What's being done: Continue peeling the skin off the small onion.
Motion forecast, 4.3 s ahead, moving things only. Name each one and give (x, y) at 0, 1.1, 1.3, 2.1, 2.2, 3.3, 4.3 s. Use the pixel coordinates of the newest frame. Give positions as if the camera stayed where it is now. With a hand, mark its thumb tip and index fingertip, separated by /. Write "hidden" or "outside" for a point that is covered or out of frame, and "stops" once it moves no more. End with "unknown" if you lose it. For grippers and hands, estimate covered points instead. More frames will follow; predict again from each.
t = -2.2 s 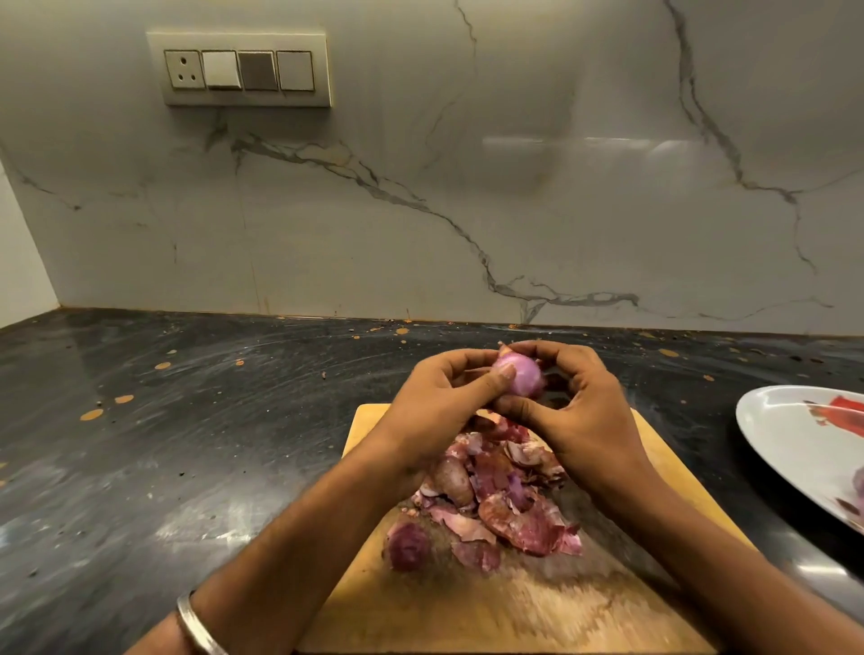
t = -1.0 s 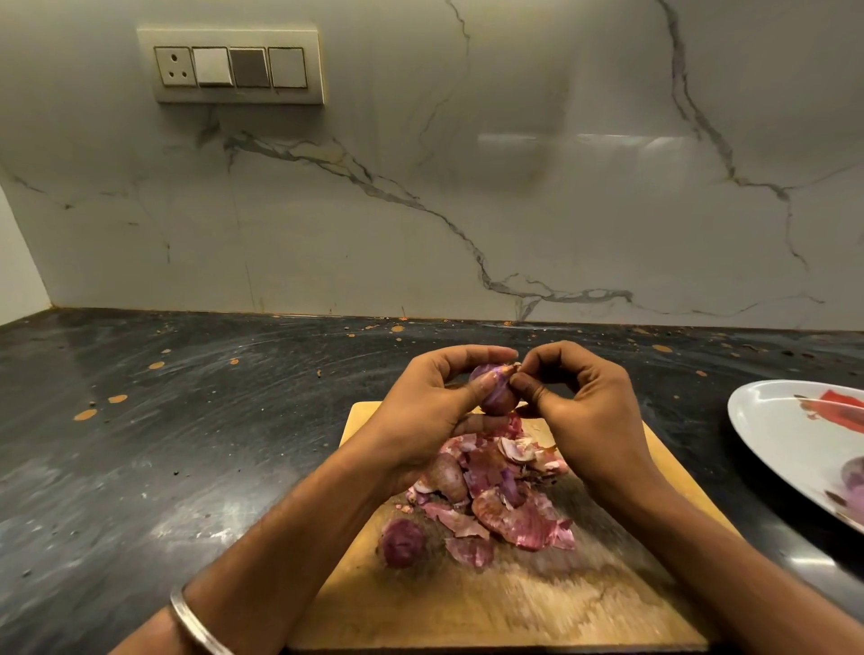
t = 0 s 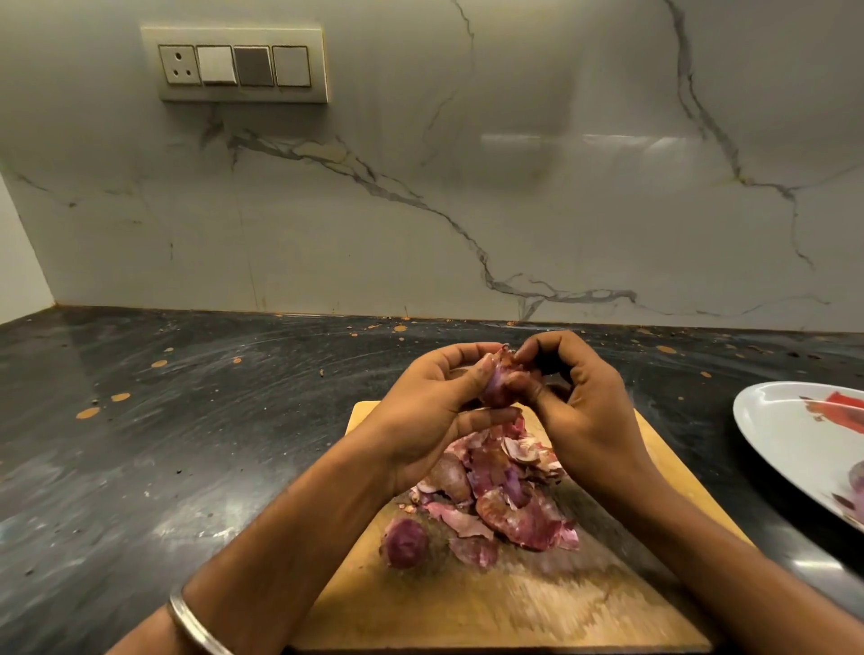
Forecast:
small purple onion: (504, 380) (499, 380) (497, 381) (490, 378) (490, 379) (470, 351) (495, 380)
left hand: (493, 365)/(510, 356) (489, 358)/(507, 355) (495, 363)/(506, 359) (495, 358)/(501, 355) (495, 357)/(498, 352) (452, 335)/(478, 329) (493, 369)/(508, 360)
right hand: (505, 384)/(514, 366) (483, 414)/(501, 378) (491, 410)/(504, 388) (486, 408)/(500, 386) (486, 409)/(498, 386) (506, 393)/(501, 389) (494, 409)/(511, 395)

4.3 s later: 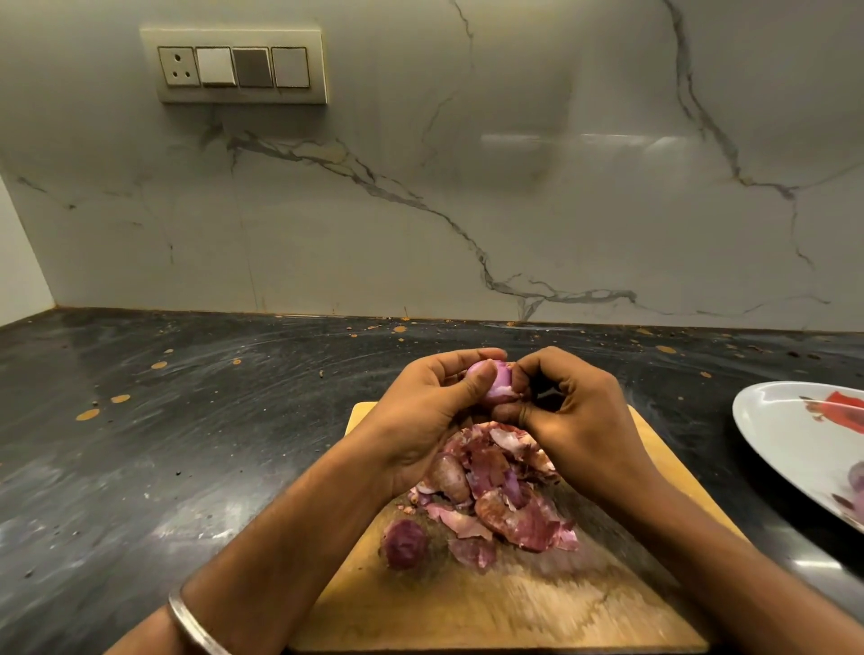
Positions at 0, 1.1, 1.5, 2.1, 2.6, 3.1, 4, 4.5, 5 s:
small purple onion: (494, 381) (489, 371) (474, 361) (483, 363) (509, 381) (508, 386) (517, 372) (513, 376) (518, 366)
left hand: (492, 370)/(508, 360) (476, 350)/(493, 348) (446, 345)/(482, 346) (454, 332)/(493, 354) (487, 361)/(495, 350) (473, 362)/(488, 356) (480, 361)/(488, 362) (480, 359)/(483, 363) (469, 360)/(457, 400)
right hand: (494, 410)/(511, 396) (484, 412)/(496, 401) (495, 400)/(498, 397) (484, 395)/(502, 362) (497, 397)/(502, 341) (494, 398)/(500, 348) (501, 395)/(505, 336) (511, 364)/(489, 368) (507, 374)/(505, 347)

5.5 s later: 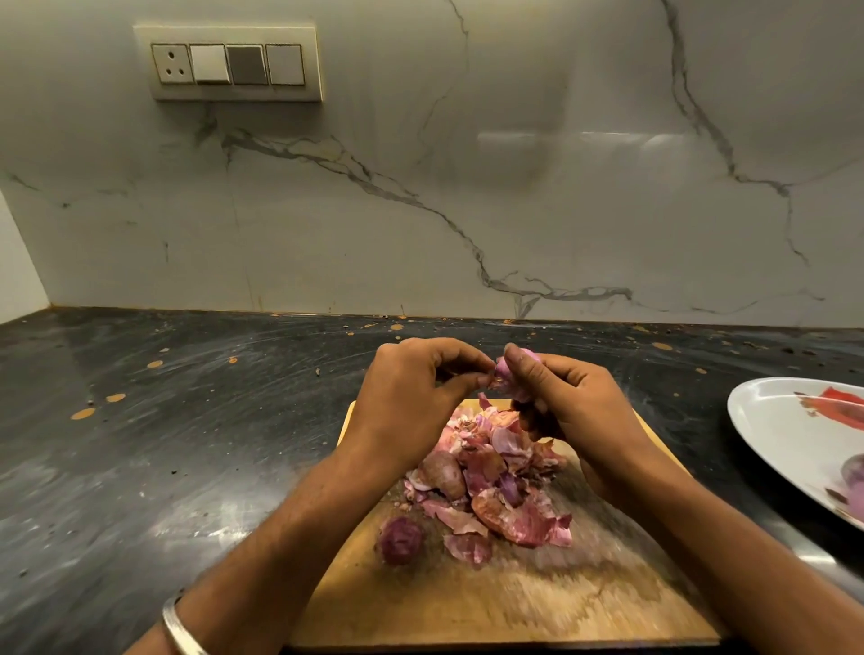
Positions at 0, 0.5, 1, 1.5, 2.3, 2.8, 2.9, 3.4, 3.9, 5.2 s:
small purple onion: (516, 373) (530, 385) (527, 389) (513, 369) (511, 358) (516, 372) (518, 377) (521, 384) (514, 373) (512, 361)
left hand: (485, 375)/(494, 359) (504, 368)/(513, 356) (505, 369)/(504, 366) (483, 362)/(489, 362) (452, 358)/(463, 363) (484, 371)/(486, 364) (500, 383)/(498, 366) (499, 379)/(498, 380) (464, 357)/(473, 376) (517, 373)/(497, 338)
right hand: (513, 351)/(495, 381) (528, 336)/(518, 407) (523, 341)/(510, 409) (511, 357)/(492, 352) (504, 381)/(507, 333) (521, 352)/(506, 359) (521, 346)/(504, 367) (518, 348)/(513, 386) (517, 351)/(501, 360) (527, 351)/(517, 347)

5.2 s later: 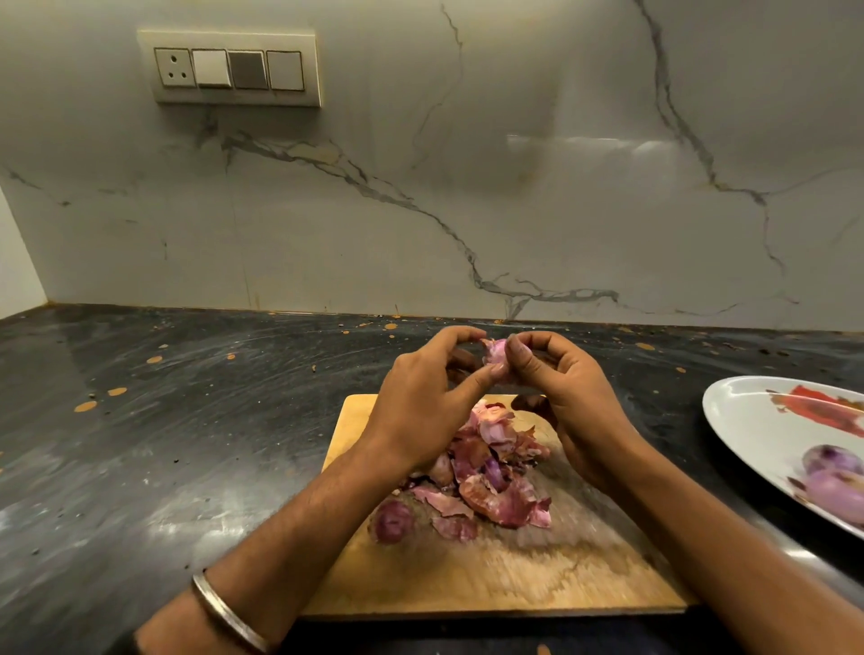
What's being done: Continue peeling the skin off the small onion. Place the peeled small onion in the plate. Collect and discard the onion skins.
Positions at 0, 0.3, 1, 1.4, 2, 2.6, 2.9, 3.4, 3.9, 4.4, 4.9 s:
small purple onion: (499, 357) (502, 357) (719, 401) outside outside outside stops
wooden cutting board: (489, 494) (489, 494) (489, 494) (489, 494) (489, 494) (489, 494) (489, 494) (489, 494) (500, 487) (508, 481) (519, 462)
pile of onion skins: (474, 471) (474, 471) (474, 471) (474, 471) (474, 471) (474, 471) (474, 471) (474, 471) (474, 471) (470, 460) (478, 443)
left hand: (504, 367)/(485, 335) (503, 372)/(493, 346) (729, 422)/(720, 373) outside outside outside/(862, 421) (777, 437)/(758, 413) (468, 399)/(470, 389) (368, 434)/(350, 441) (352, 436)/(343, 435) (350, 422)/(362, 401)
right hand: (513, 347)/(505, 344) (515, 351)/(505, 339) (719, 399)/(718, 366) outside outside outside (791, 436)/(776, 409) (574, 449)/(576, 425) (588, 452)/(612, 438) (587, 457)/(628, 454) (612, 424)/(649, 417)

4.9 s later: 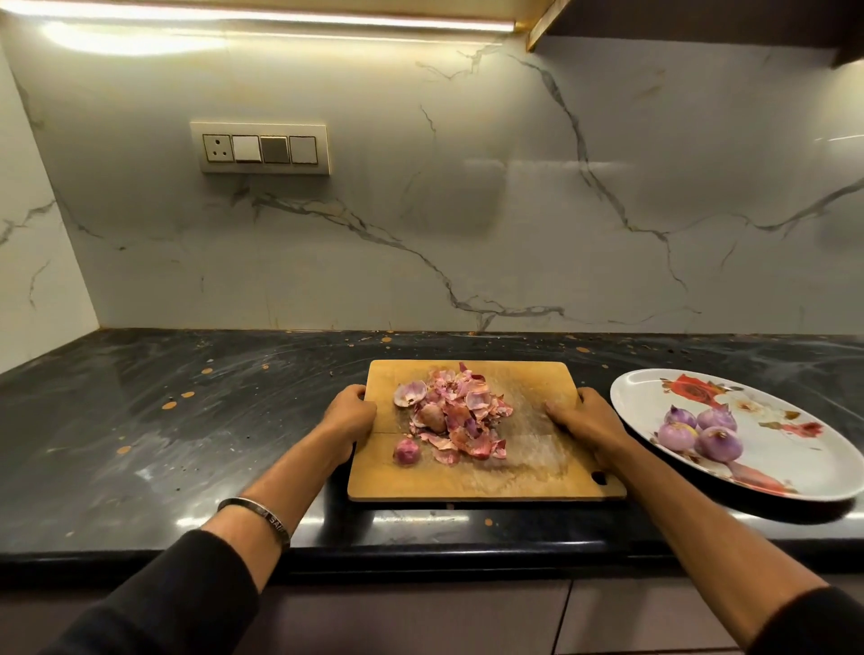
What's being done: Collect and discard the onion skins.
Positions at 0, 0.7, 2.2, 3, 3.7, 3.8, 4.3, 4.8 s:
wooden cutting board: (478, 427) (471, 386) (480, 340) (474, 346) (473, 343) (473, 339) (470, 330) (463, 349)
pile of onion skins: (451, 415) (449, 373) (451, 458) stops
left hand: (366, 407)/(372, 393) (366, 357)/(372, 350) (371, 316)/(369, 307) (371, 332)/(376, 331) (370, 343)/(380, 341) (368, 340)/(379, 337) (369, 325)/(377, 328) (376, 333)/(372, 340)
right hand: (541, 402)/(570, 398) (547, 356)/(565, 347) (566, 334)/(586, 323) (564, 344)/(575, 332) (565, 353)/(568, 346) (567, 350)/(567, 343) (562, 334)/(563, 327) (540, 342)/(535, 350)

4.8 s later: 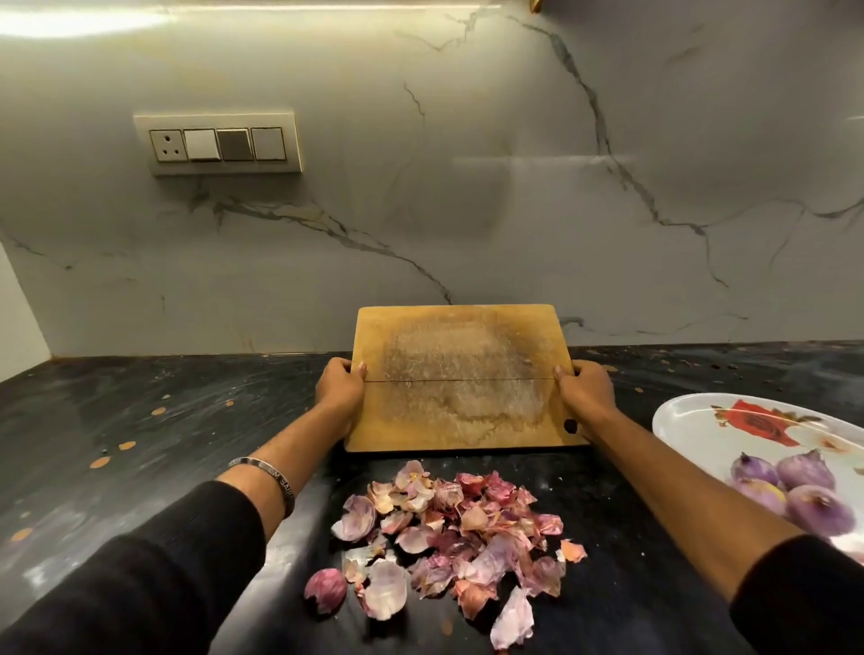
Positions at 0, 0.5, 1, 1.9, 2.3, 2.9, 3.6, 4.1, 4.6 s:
wooden cutting board: (464, 377) (461, 396) (458, 401) (458, 412) stops
pile of onion skins: (448, 542) (448, 542) (448, 542) (448, 542) (448, 542) (439, 547) (433, 518) (442, 526) (449, 519)
left hand: (358, 361)/(355, 368) (368, 381)/(361, 395) (360, 392)/(356, 395) (386, 417)/(369, 396) (381, 558)/(314, 477) outside/(362, 466) (440, 601)/(411, 443) (445, 474)/(446, 476) (447, 445)/(451, 459)
right hand: (559, 365)/(553, 375) (553, 385)/(561, 386) (551, 390)/(554, 384) (514, 410)/(531, 397) (488, 495)/(534, 462) (467, 625)/(484, 453) (421, 582)/(441, 443) (442, 461)/(429, 458) (449, 440)/(441, 444)

